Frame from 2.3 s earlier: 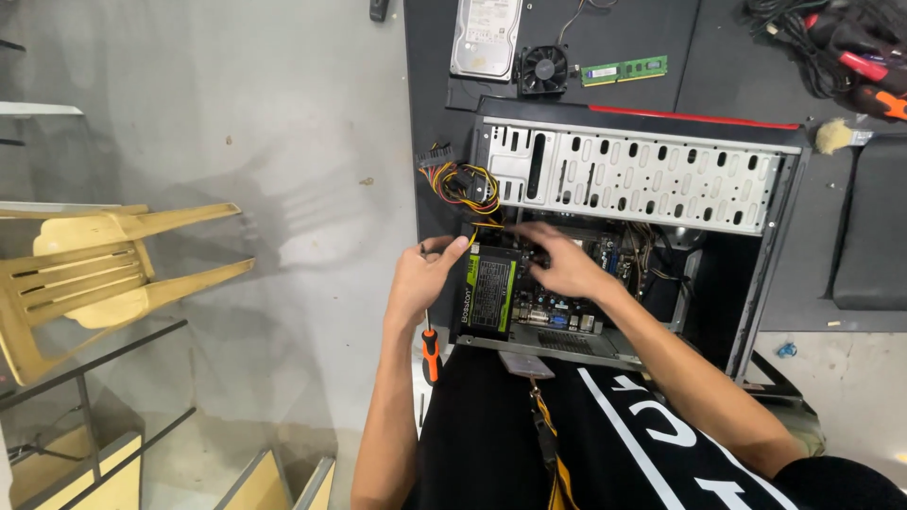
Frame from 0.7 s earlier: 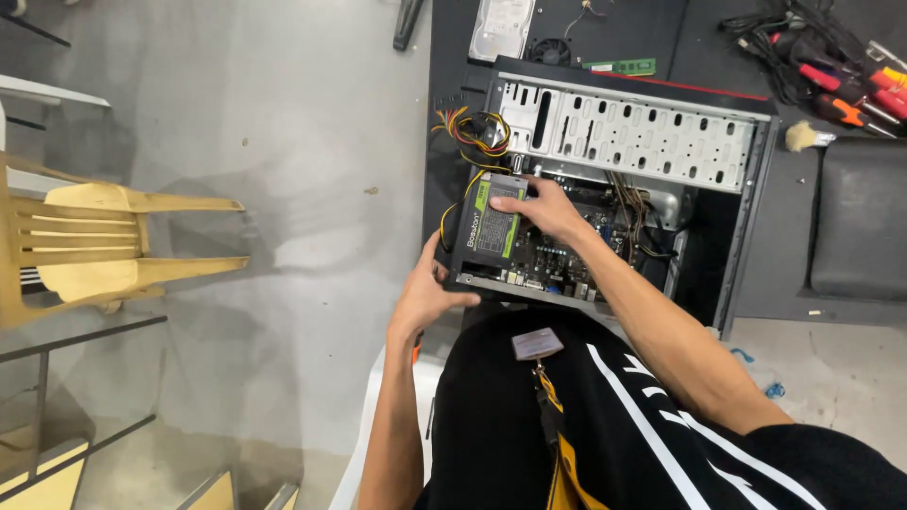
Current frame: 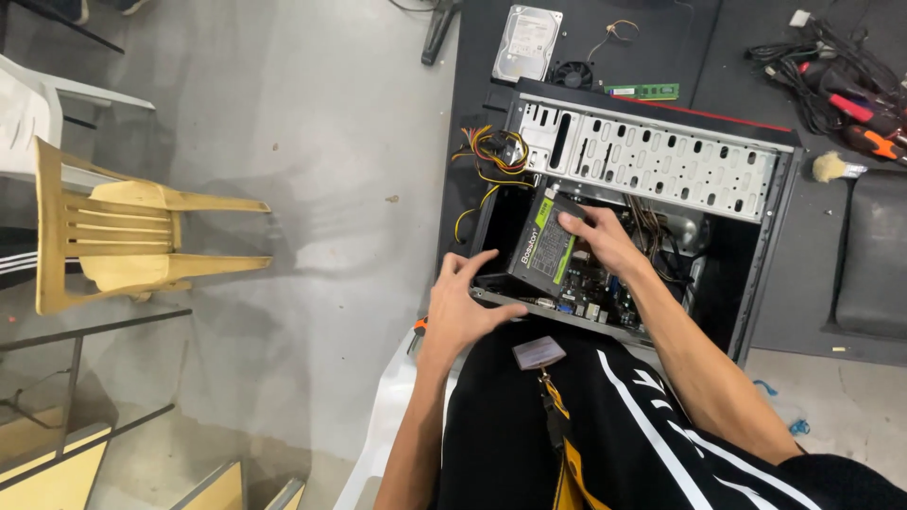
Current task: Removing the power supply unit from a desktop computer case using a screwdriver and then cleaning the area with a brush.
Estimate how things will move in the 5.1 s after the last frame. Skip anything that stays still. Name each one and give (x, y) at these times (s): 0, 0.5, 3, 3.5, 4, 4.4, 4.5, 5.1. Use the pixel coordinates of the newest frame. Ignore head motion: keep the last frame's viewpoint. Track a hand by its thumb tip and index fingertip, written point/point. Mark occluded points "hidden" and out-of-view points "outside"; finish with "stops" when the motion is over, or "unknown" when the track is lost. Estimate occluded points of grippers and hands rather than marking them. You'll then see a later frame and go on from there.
black power supply with green label: (539, 245) (547, 236) hidden hidden hidden hidden hidden outside
orange and black screwdriver: (418, 330) (427, 277) (677, 140) stops
left hand: (525, 314)/(496, 254) (548, 286)/(509, 236) (520, 216)/(517, 215) (530, 217)/(532, 219) (539, 237)/(538, 242) (570, 20)/(565, 14) (565, 23)/(562, 21) (775, 59)/(773, 54)
right hand: (556, 216)/(557, 223) (571, 201)/(564, 220) unknown

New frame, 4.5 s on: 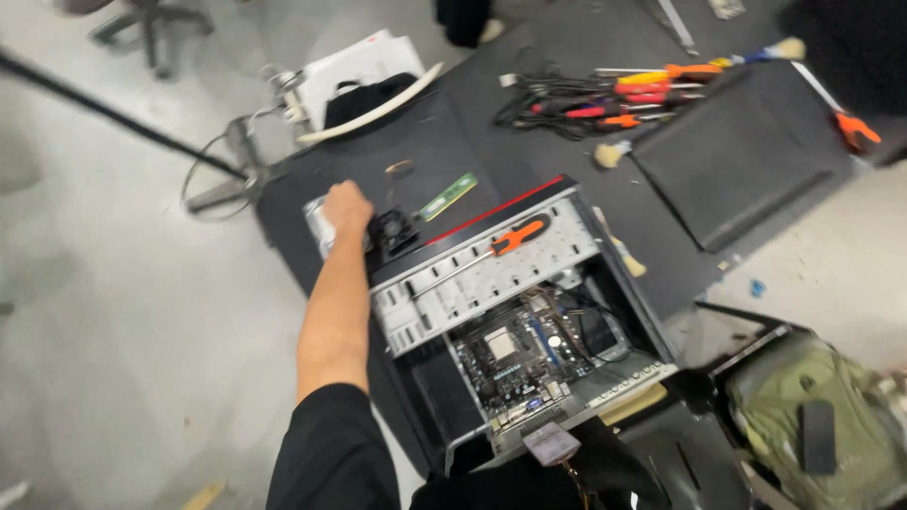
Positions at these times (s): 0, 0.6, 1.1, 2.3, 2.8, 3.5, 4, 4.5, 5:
black power supply with green label: hidden outside (743, 215) (667, 237) (671, 257) (657, 259) (664, 258) (679, 263) (660, 234)
brush with blue and yellow handle: (621, 149) (621, 149) hidden (819, 177) (781, 303) (668, 246) (767, 149) (804, 197) (780, 329)
left hand: (360, 204)/(357, 202) (521, 207)/(516, 196) (795, 296)/(669, 208) (673, 290)/(616, 224) (663, 308)/(626, 231) (651, 310)/(618, 226) (650, 319)/(618, 235) (654, 315)/(633, 221) (705, 238)/(666, 188)

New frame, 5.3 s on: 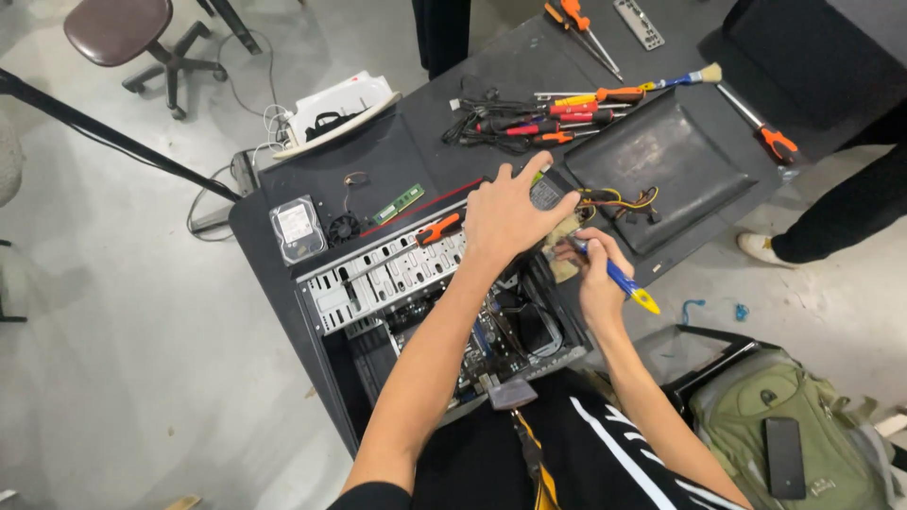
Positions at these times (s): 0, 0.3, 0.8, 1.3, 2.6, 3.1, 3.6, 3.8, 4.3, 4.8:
black power supply with green label: (541, 198) (543, 192) (540, 193) (533, 189) (534, 193) (533, 184) (525, 178) stops
brush with blue and yellow handle: (609, 268) (604, 261) (608, 275) (597, 268) (590, 235) stops
wooden brush with green tip: (558, 262) (558, 262) (558, 262) hidden (612, 279) (599, 249) (578, 252) (646, 192) (558, 117) (572, 134)
left hand: (575, 197)/(545, 161) (586, 203)/(545, 159) (583, 200)/(540, 157) (581, 195)/(537, 152) (572, 190)/(534, 154) (542, 164)/(530, 150) (560, 171)/(523, 144) (566, 198)/(520, 135) (556, 208)/(504, 162) (555, 212)/(501, 162)
right hand: (592, 238)/(574, 233) (592, 233)/(572, 233) (579, 244)/(562, 245) (567, 250)/(553, 250) (618, 297)/(612, 277) (552, 245)/(583, 246) (533, 252)/(559, 245) (588, 205)/(608, 191) (537, 148)/(545, 136) (545, 165)/(558, 156)

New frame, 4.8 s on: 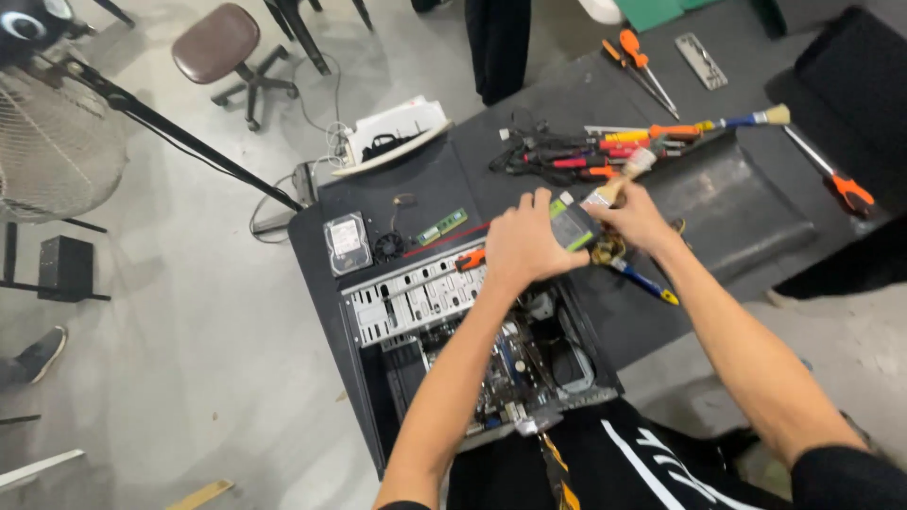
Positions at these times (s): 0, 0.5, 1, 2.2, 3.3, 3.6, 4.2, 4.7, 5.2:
black power supply with green label: (564, 227) (579, 226) (484, 107) (420, 162) (414, 175) stops
orange and black screwdriver: (466, 261) (466, 261) (466, 261) (466, 261) (329, 353) (324, 369) (322, 373) (317, 370) (331, 367)
wooden brush with green tip: (621, 181) (640, 191) (594, 117) (562, 159) (371, 310) (525, 250) (360, 326) (511, 237) (425, 292)
left hand: (596, 260)/(546, 207) (607, 270)/(580, 177) (499, 143)/(497, 35) (443, 182)/(426, 146) (337, 350)/(334, 359) (332, 360)/(342, 366) (328, 361)/(333, 373) (327, 360)/(341, 372) (338, 352)/(340, 368)
right hand: (590, 209)/(605, 201) (622, 218)/(609, 204) (599, 145)/(594, 135) (547, 160)/(539, 156) (363, 313)/(365, 315) (516, 240)/(517, 242) (343, 329)/(350, 329) (499, 247)/(502, 246) (407, 305)/(416, 304)

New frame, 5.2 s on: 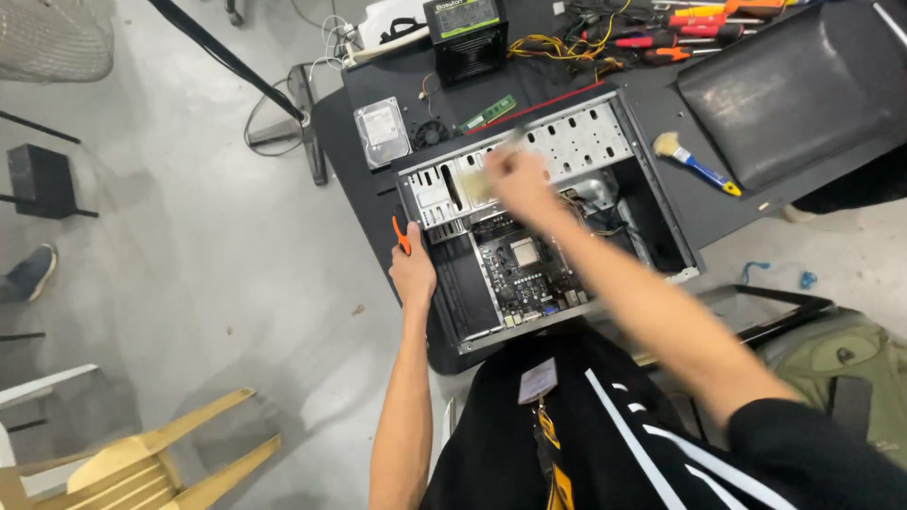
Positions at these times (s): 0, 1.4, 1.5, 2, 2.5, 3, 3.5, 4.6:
orange and black screwdriver: (402, 238) (545, 130) (544, 132) (535, 161) stops
wooden brush with green tip: (495, 163) (667, 178) stops
black SATA cable: (609, 227) (609, 227) (609, 227) (600, 230) (592, 233) (585, 236) (597, 267) (640, 244)
left hand: (410, 221)/(401, 247) (535, 145)/(532, 121) (534, 149)/(530, 127) (557, 206)/(558, 195) (534, 226)/(525, 215) (566, 238)/(543, 245) (552, 239)/(541, 240) (633, 213)/(634, 255)
right hand: (477, 175)/(482, 178) (604, 211)/(596, 212) (589, 209)/(585, 208) (555, 200)/(560, 201) (564, 208)/(562, 211) (567, 213)/(568, 222) (559, 232)/(561, 239) (661, 169)/(674, 155)

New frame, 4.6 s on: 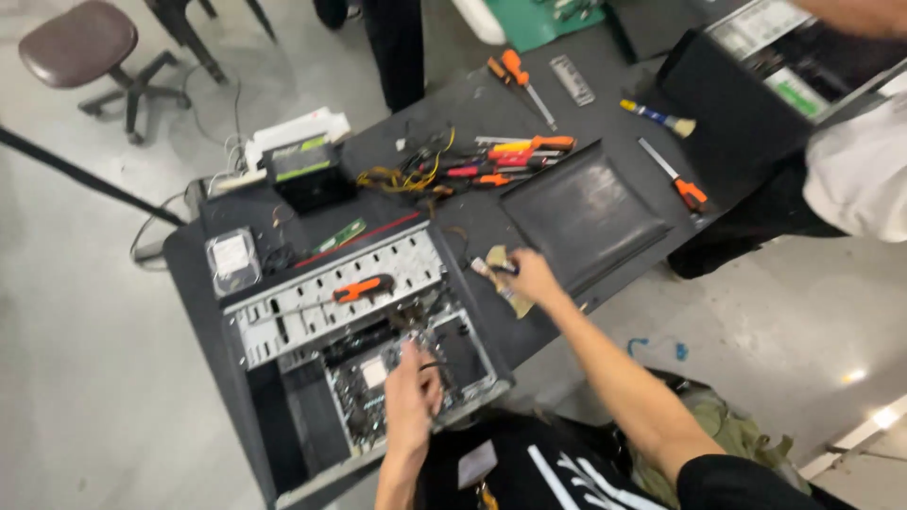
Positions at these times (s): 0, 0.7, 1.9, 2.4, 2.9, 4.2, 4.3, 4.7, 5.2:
wooden brush with green tip: (500, 282) (578, 311) (425, 273) (412, 291) (419, 263) (367, 322) (362, 320) (384, 356) (396, 366)
black SATA cable: (429, 368) (369, 332) (326, 377) (334, 343) (317, 341) (303, 358) (290, 356) (319, 385) (335, 396)
left hand: (412, 342)/(420, 383) (386, 330)/(375, 276) (378, 393)/(358, 288) (366, 371)/(372, 291) (322, 305)/(345, 292) (314, 288)/(334, 280) (305, 284)/(328, 275) (333, 302)/(358, 300) (347, 306)/(372, 314)
right hand: (497, 274)/(506, 261) (522, 305)/(549, 300) (405, 272)/(400, 283) (400, 297)/(405, 313) (408, 262)/(387, 262) (340, 337)/(332, 355) (333, 328)/(328, 342) (342, 375)/(342, 379) (353, 383)/(351, 392)

